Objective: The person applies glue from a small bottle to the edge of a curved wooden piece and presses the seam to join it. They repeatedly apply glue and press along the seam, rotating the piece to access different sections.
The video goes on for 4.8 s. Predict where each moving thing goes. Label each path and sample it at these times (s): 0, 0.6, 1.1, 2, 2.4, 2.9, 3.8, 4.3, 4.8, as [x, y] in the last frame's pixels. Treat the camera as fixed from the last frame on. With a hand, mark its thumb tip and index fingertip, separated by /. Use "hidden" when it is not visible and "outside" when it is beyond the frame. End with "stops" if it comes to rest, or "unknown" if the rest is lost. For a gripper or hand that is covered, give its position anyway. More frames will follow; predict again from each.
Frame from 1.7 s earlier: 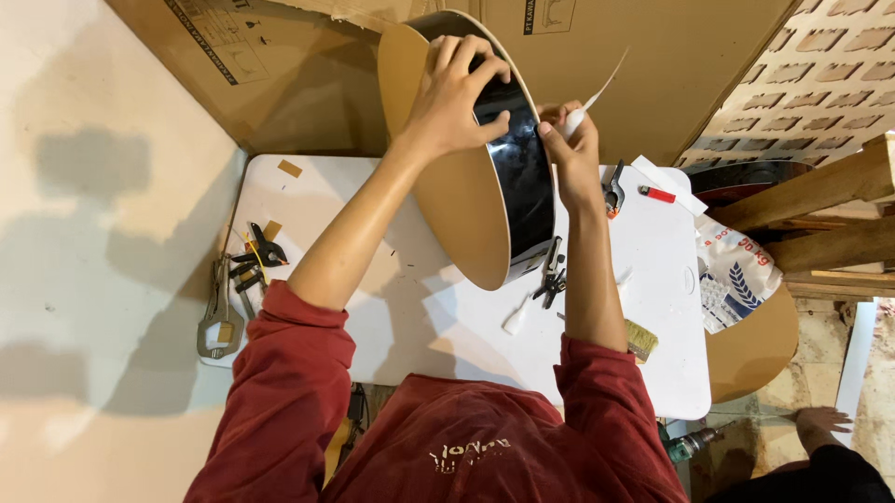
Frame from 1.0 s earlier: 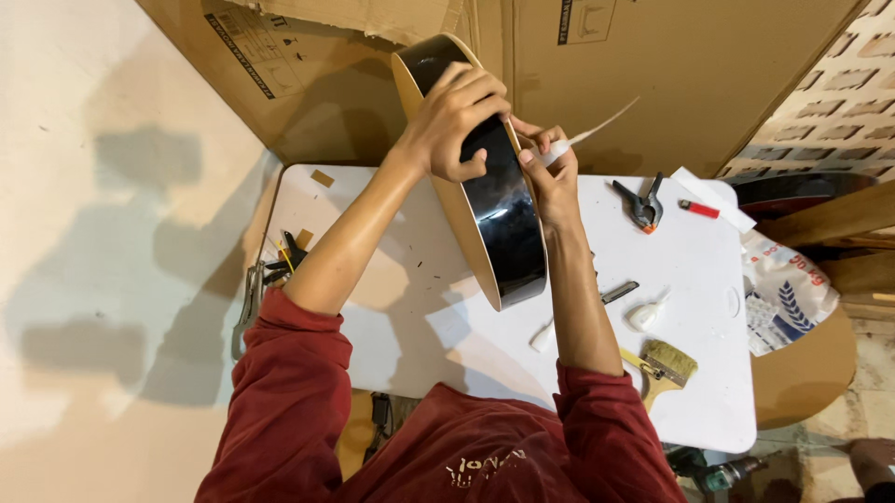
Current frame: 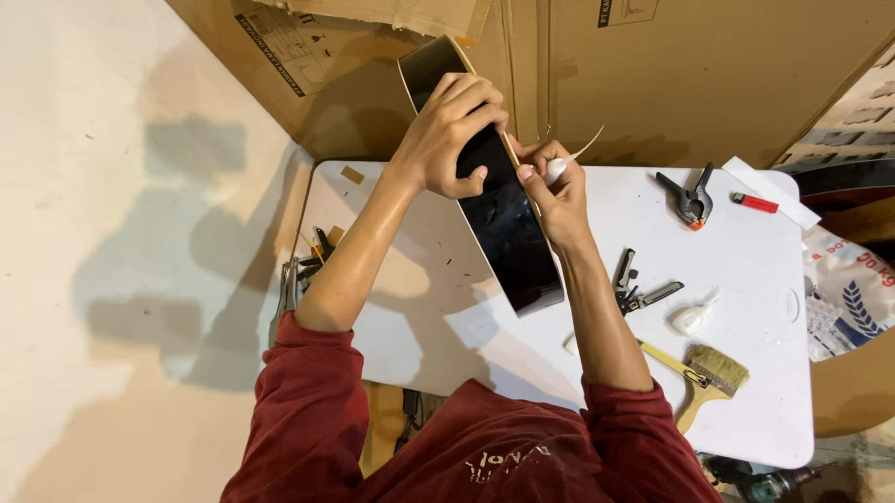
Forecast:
black-sided wooden guitar body: [487, 182] [489, 185] [491, 185] [495, 170] [494, 155] [489, 157] [444, 171] [439, 181] [436, 181]
small white glue bottle with orange label: [555, 169] [553, 184] [562, 185] [599, 170] [646, 142] [609, 134] [487, 214] [552, 268] [557, 317]
left hand: [495, 169]/[494, 132] [486, 176]/[497, 146] [485, 183]/[491, 152] [492, 140]/[508, 115] [506, 79]/[497, 64] [484, 30]/[492, 19] [427, 121]/[413, 85] [424, 130]/[440, 91] [410, 131]/[411, 95]
right hand: [520, 166]/[540, 177] [517, 180]/[535, 192] [523, 179]/[543, 197] [595, 157]/[590, 168] [620, 136]/[629, 143] [552, 158]/[598, 106] [468, 212]/[488, 209] [547, 246]/[545, 256] [570, 326]/[561, 297]

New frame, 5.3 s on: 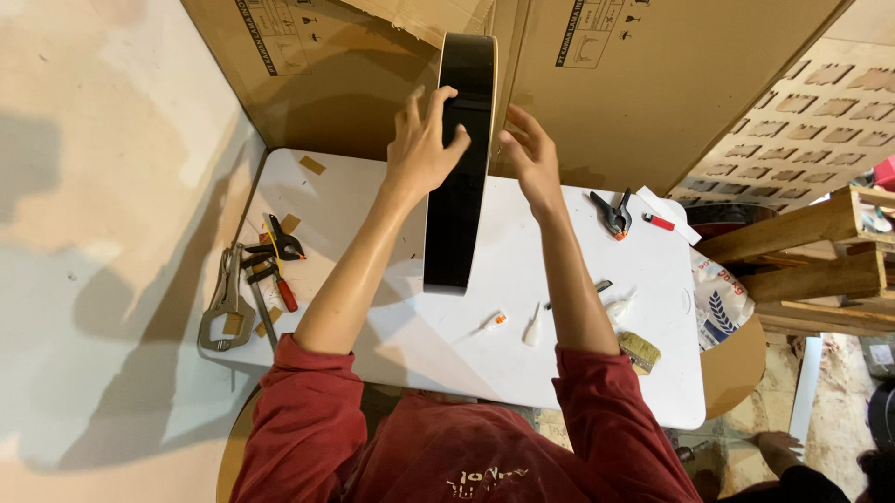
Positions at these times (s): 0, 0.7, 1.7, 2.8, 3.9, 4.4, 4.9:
black-sided wooden guitar body: [461, 165] [460, 168] [453, 171] [467, 150] [451, 148] [445, 146] [445, 140]
left hand: [461, 131]/[454, 95] [495, 155]/[447, 103] [486, 159]/[448, 98] [484, 117]/[451, 84] [476, 116]/[431, 80] [457, 118]/[429, 72] [458, 117]/[430, 71]
right hand: [502, 132]/[508, 106] [495, 140]/[501, 106] [482, 145]/[485, 118] [499, 114]/[501, 82] [485, 93]/[476, 87] [466, 95]/[474, 94] [458, 109]/[470, 99]

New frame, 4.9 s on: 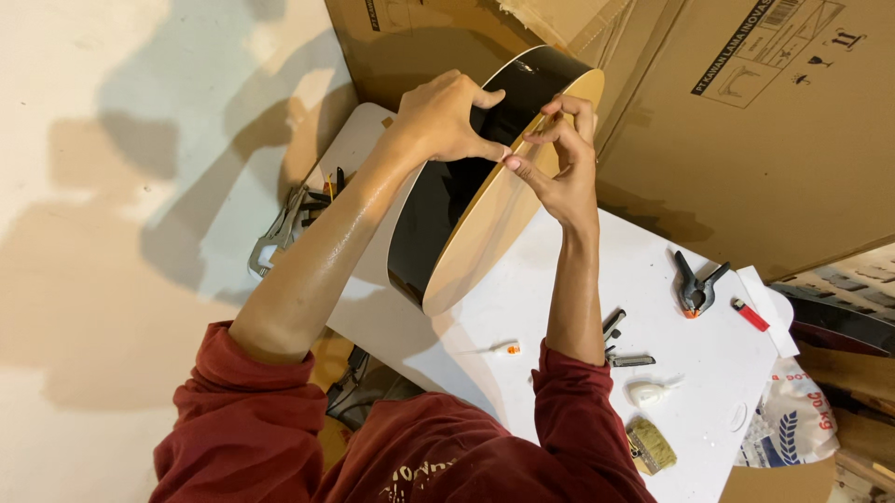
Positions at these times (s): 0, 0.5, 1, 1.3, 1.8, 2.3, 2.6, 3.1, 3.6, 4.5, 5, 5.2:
black-sided wooden guitar body: [485, 182] [486, 182] [490, 184] [500, 179] [536, 186] [550, 176] [554, 173] [557, 194] [557, 206] [580, 211] stops
left hand: [510, 158]/[503, 92] [496, 165]/[504, 99] [490, 218]/[475, 118] [510, 209]/[488, 108] [595, 151]/[521, 74] [644, 136]/[572, 63] [659, 153]/[590, 66] [628, 149]/[640, 120] [607, 105]/[607, 104] [630, 121]/[641, 94] [622, 127]/[644, 96] [612, 131]/[622, 101]
right hand: [503, 157]/[525, 146] [505, 163]/[525, 149] [514, 159]/[535, 150] [533, 144]/[552, 117] [503, 247]/[585, 198] [558, 226]/[628, 188] [569, 232]/[640, 194] [548, 249]/[628, 212] [541, 281]/[618, 244] [566, 296]/[647, 262] [570, 303]/[645, 260] [564, 304]/[636, 261]

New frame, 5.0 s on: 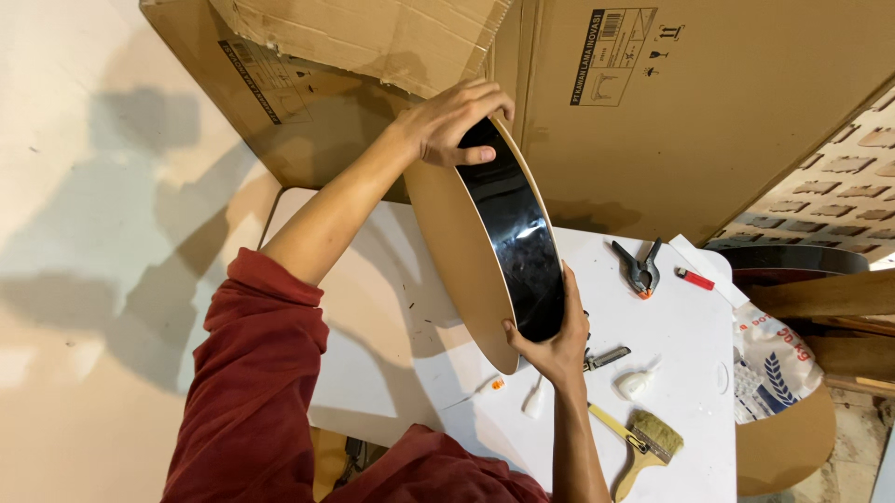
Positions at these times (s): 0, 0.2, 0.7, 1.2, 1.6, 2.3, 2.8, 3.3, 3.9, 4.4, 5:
black-sided wooden guitar body: [489, 235] [490, 235] [486, 241] [485, 244] [482, 246] [472, 248] [474, 249] [477, 250] stops
left hand: [492, 155]/[508, 123] [486, 160]/[492, 131] [472, 170]/[476, 143] [472, 175]/[474, 143] [465, 172]/[476, 141] [463, 171]/[469, 144] [462, 181]/[469, 147] [461, 181]/[469, 146] [465, 182]/[471, 147] [453, 189]/[477, 106] [451, 176]/[472, 113]
right hand: [509, 322]/[561, 262] [505, 325]/[553, 264] [497, 334]/[547, 276] [495, 336]/[546, 280] [496, 271]/[533, 210] [432, 207]/[472, 154] [423, 217]/[476, 158] [425, 218]/[468, 160] [429, 217]/[474, 157] [427, 222]/[471, 159] [435, 210]/[471, 165]

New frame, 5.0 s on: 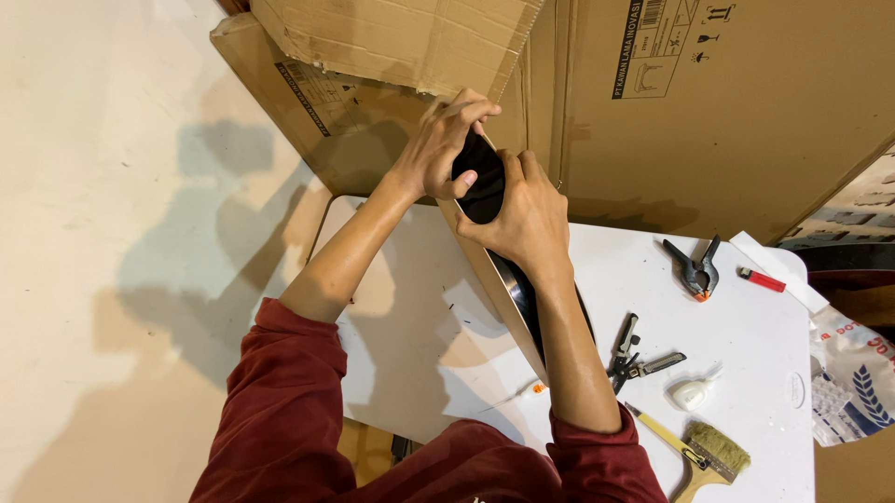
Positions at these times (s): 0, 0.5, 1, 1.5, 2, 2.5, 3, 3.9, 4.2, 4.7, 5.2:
left hand: [476, 173]/[497, 112] [472, 184]/[492, 118] [467, 160]/[470, 108] [474, 143]/[500, 138] [473, 147]/[493, 141] [474, 148]/[494, 144] [473, 148]/[495, 142] [480, 155]/[495, 146] [477, 158]/[497, 137] [474, 163]/[493, 147] [478, 165]/[489, 149]
right hand: [463, 208]/[498, 163] [454, 220]/[501, 160] [463, 212]/[502, 163] [456, 206]/[500, 163] [450, 219]/[502, 159] [457, 208]/[504, 163] [454, 200]/[502, 164] [458, 208]/[502, 161] [457, 200]/[502, 162] [523, 180]/[511, 168] [517, 181]/[505, 176]

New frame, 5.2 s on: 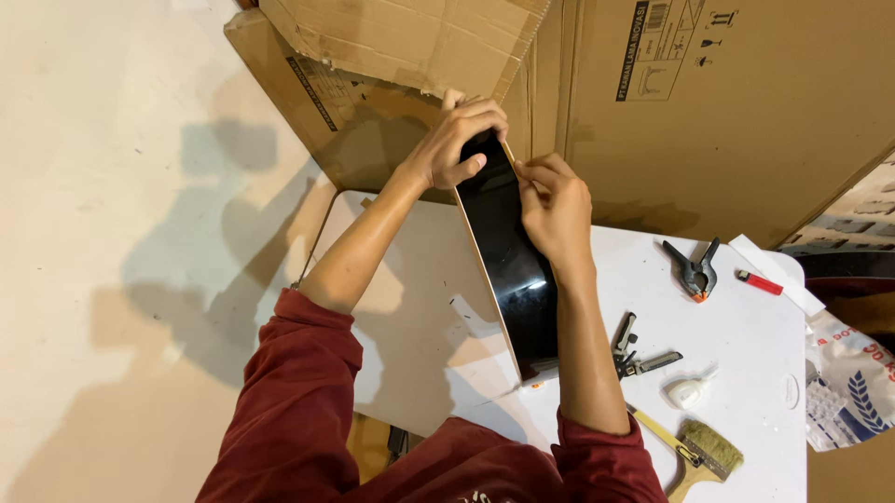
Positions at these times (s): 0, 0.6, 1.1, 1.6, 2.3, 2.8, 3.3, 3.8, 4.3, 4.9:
left hand: [485, 157]/[496, 145] [501, 156]/[503, 144] [496, 190]/[497, 160] [496, 195]/[500, 154] [489, 174]/[509, 140] [480, 177]/[493, 136] [472, 153]/[499, 109] [484, 169]/[506, 163] [486, 168]/[512, 162] [502, 140]/[515, 144]
right hand: [522, 177]/[511, 172] [498, 181]/[527, 165] [527, 177]/[514, 167] [523, 187]/[513, 177] [452, 225]/[513, 172] [453, 226]/[511, 175] [462, 215]/[510, 175] [467, 212]/[515, 171] [469, 226]/[524, 162] [586, 251]/[575, 238]

